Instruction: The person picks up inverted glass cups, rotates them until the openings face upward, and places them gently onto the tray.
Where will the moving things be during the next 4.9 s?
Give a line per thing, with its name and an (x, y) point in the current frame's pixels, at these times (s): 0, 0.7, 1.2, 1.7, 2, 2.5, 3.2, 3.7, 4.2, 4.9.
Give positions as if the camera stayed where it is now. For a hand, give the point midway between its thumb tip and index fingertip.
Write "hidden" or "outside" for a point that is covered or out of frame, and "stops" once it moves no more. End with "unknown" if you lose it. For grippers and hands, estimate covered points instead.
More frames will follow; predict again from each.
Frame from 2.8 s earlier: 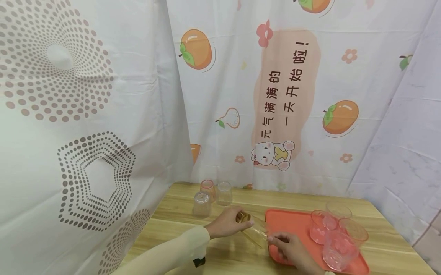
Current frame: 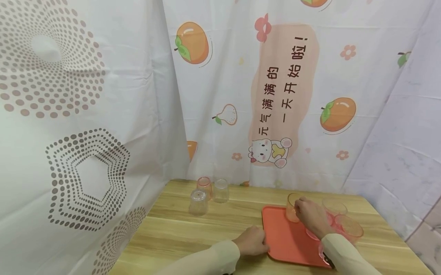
left hand: (265, 254) (265, 254) (265, 254) (265, 254) (264, 253) (264, 253) (264, 253) (264, 253) (257, 243) (221, 209)
right hand: (299, 214) (300, 214) (302, 214) (300, 214) (296, 215) (286, 229) (278, 255) (276, 265) stops

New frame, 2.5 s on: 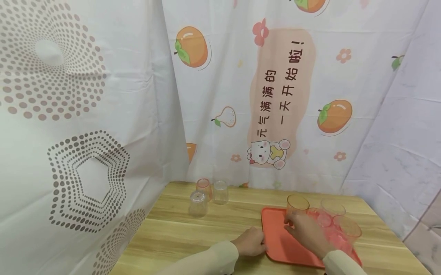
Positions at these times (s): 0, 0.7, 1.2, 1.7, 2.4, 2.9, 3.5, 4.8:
left hand: (263, 253) (263, 254) (264, 254) (256, 244) (220, 210) (200, 197) (198, 198) (201, 202)
right hand: (285, 230) (277, 256) (275, 265) stops

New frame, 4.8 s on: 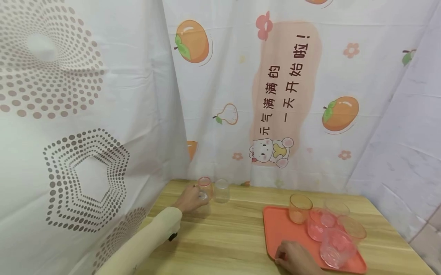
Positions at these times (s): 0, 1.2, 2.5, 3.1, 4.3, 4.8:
clear textured glass cup: (203, 202) (218, 219) (243, 235) (250, 233) (264, 226) (271, 222)
left hand: (202, 201) (219, 210) (240, 228) (246, 229) (241, 241) (250, 252)
right hand: (276, 266) (276, 267) (268, 261) (263, 252) (274, 231) (279, 228)

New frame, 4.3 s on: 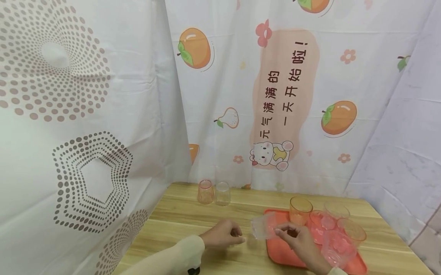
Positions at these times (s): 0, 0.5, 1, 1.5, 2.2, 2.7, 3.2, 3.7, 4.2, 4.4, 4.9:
clear textured glass cup: (265, 227) (272, 223) (277, 217) (278, 215) (278, 213) stops
left hand: (242, 243) (251, 253) (263, 256) stops
right hand: (275, 233) (280, 229) (283, 224) (283, 222) (280, 218) (279, 216) (279, 215) (279, 217) (277, 241) (277, 248) (273, 263)

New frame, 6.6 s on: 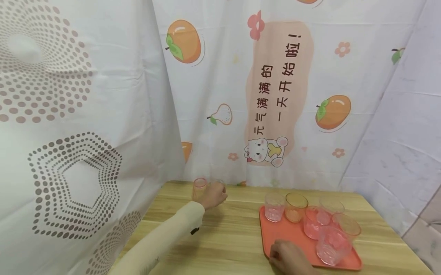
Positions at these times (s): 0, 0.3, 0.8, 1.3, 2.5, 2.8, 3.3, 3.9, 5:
clear smooth glass cup: (217, 192) (217, 192) (217, 192) (219, 192) (218, 193) (218, 194) (219, 197) (219, 203) (225, 219)
left hand: (223, 196) (215, 187) (214, 186) (216, 190) (218, 191) (218, 193) (218, 193) (220, 197) (226, 210)

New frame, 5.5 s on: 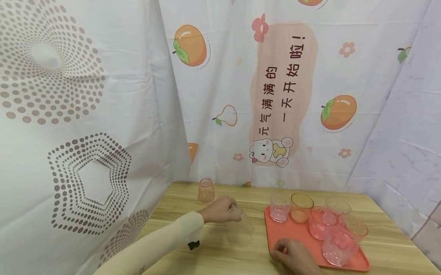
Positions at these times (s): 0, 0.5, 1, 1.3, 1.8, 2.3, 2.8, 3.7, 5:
clear smooth glass cup: (240, 227) (252, 230) (253, 229) (253, 228) (257, 227) (262, 226) (274, 226) (288, 223) (294, 225)
left hand: (238, 216) (243, 221) (244, 224) (244, 226) (245, 234) (247, 244) (257, 251) (267, 257) (268, 256)
right hand: (272, 259) (263, 249) (262, 242) (265, 239) (269, 238) (274, 235) (283, 235) (296, 231) (297, 230)

